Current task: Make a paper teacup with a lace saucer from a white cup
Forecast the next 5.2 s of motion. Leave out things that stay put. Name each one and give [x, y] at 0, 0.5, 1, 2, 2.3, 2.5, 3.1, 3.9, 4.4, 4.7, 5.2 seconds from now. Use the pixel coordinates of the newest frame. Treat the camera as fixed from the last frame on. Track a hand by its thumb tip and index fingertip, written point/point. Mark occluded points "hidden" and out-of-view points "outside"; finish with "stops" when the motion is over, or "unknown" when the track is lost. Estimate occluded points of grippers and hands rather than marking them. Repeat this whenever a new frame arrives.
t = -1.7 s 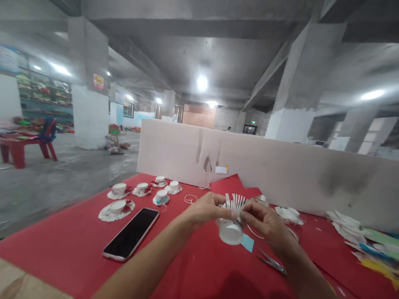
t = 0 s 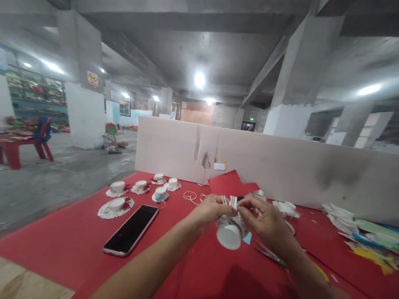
left hand: [236, 214]/[236, 214] [239, 216]/[237, 219] [240, 221]/[241, 223] [240, 214]/[235, 214] [240, 211]/[239, 212] [240, 210]/[236, 214] [237, 207]/[232, 214] [238, 214]/[237, 217] stops
right hand: [240, 207]/[238, 212] [243, 210]/[234, 209] [241, 216]/[241, 219] [246, 214]/[243, 217] [251, 202]/[245, 206] [246, 206]/[242, 216] [242, 206]/[244, 218] [243, 208]/[240, 210] [242, 210]/[239, 211] [242, 210]/[241, 214] [246, 213]/[237, 211]

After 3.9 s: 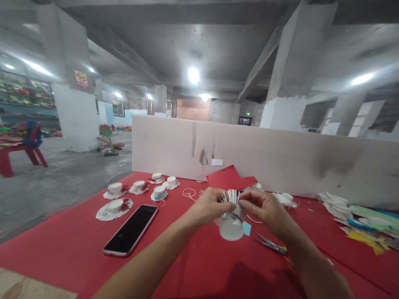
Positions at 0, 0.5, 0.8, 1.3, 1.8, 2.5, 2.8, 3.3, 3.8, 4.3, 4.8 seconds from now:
white paper cup with fringed rim: [231, 223] [228, 226] [228, 227] [229, 226] [229, 234] [231, 234] [230, 235] [231, 234] [231, 233] stops
left hand: [236, 207]/[235, 211] [236, 210]/[237, 213] [236, 212]/[237, 213] [235, 211]/[234, 212] [240, 218]/[238, 220] [243, 218]/[242, 221] [244, 219]/[243, 222] [243, 218]/[241, 222] [243, 216]/[236, 219] [242, 216]/[234, 217] [241, 214]/[238, 217]
right hand: [240, 202]/[237, 204] [239, 203]/[237, 205] [240, 204]/[238, 208] [243, 206]/[235, 205] [244, 213]/[236, 214] [244, 217]/[236, 216] [241, 217]/[238, 219] [242, 214]/[238, 216] [241, 212]/[236, 213] [238, 215]/[236, 214] [245, 212]/[236, 213]

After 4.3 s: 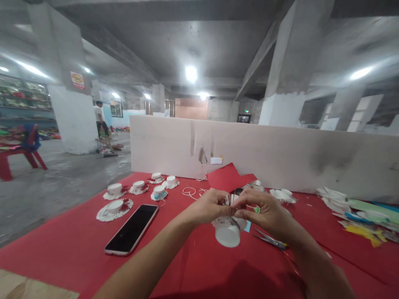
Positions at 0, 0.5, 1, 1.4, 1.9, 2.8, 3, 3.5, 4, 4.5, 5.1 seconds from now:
white paper cup with fringed rim: [228, 228] [228, 228] [228, 230] [228, 233] [228, 234] [232, 225] stops
left hand: [240, 212]/[232, 214] [239, 211]/[236, 213] [241, 213]/[237, 216] [240, 217]/[234, 217] [239, 217]/[235, 218] [240, 206]/[235, 208] [237, 204]/[232, 205] [237, 203]/[230, 206] [235, 206]/[231, 208] stops
right hand: [236, 212]/[234, 210] [242, 208]/[234, 210] [239, 214]/[237, 214] [238, 214]/[236, 216] [241, 214]/[234, 215] [242, 202]/[243, 210] [241, 201]/[242, 209] [244, 201]/[242, 206] [244, 202]/[242, 207] [244, 206]/[242, 210] [241, 204]/[241, 203]

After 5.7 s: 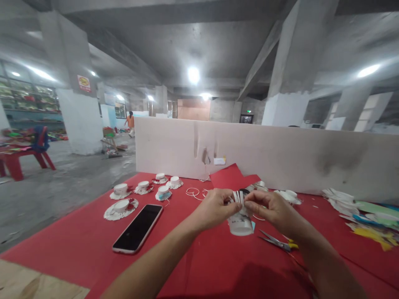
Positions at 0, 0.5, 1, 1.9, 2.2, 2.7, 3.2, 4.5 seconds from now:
white paper cup with fringed rim: [241, 219] [238, 220] [236, 225] [236, 229] [235, 230] [234, 234] [234, 236] [238, 226]
left hand: [239, 205]/[237, 210] [238, 203]/[237, 208] [241, 208]/[238, 214] [242, 210]/[241, 209] [241, 212]/[239, 212] [244, 218]/[239, 218] [244, 220]/[240, 221] [240, 204]/[236, 207]
right hand: [246, 201]/[245, 209] [247, 198]/[242, 203] [244, 202]/[242, 205] [245, 204]/[243, 207] [246, 209]/[240, 210] [247, 213]/[241, 215] [246, 217]/[242, 219] [245, 206]/[245, 210]

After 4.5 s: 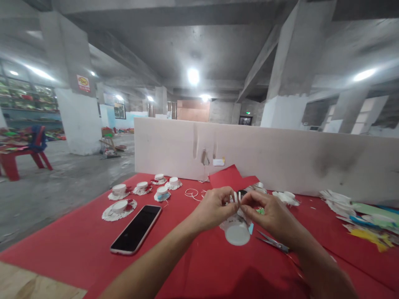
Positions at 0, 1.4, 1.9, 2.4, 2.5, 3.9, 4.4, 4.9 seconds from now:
white paper cup with fringed rim: [236, 227] [237, 222] [238, 222] [235, 229] [234, 229] [232, 232] [233, 234] [231, 238]
left hand: [239, 205]/[234, 208] [238, 204]/[234, 206] [238, 207]/[236, 209] [238, 214]/[240, 214] [238, 215]/[240, 215] [242, 216]/[234, 215] [245, 221]/[239, 217] [244, 220]/[239, 218]
right hand: [243, 207]/[243, 210] [242, 201]/[240, 200] [241, 201]/[240, 206] [240, 203]/[238, 205] [239, 203]/[239, 207] [240, 212]/[239, 214] [242, 213]/[238, 215] [243, 220]/[241, 221]

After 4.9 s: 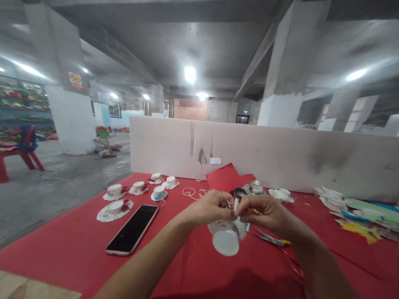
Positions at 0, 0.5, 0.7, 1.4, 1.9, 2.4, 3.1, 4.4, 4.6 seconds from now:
white paper cup with fringed rim: [227, 235] [228, 226] [229, 224] [233, 223] [233, 221] [232, 218] stops
left hand: [240, 217]/[235, 215] [235, 210]/[232, 210] [235, 207]/[231, 208] [239, 205]/[235, 207] [240, 204]/[237, 203] [236, 200]/[234, 203] [233, 196]/[230, 204] [226, 200]/[232, 203] [231, 199]/[232, 201]
right hand: [239, 217]/[237, 218] [238, 209]/[239, 210] [237, 205]/[239, 208] [241, 203]/[239, 203] [243, 204]/[240, 204] [241, 196]/[239, 204] [241, 199]/[241, 197] [237, 200]/[237, 200] [238, 201]/[238, 203]

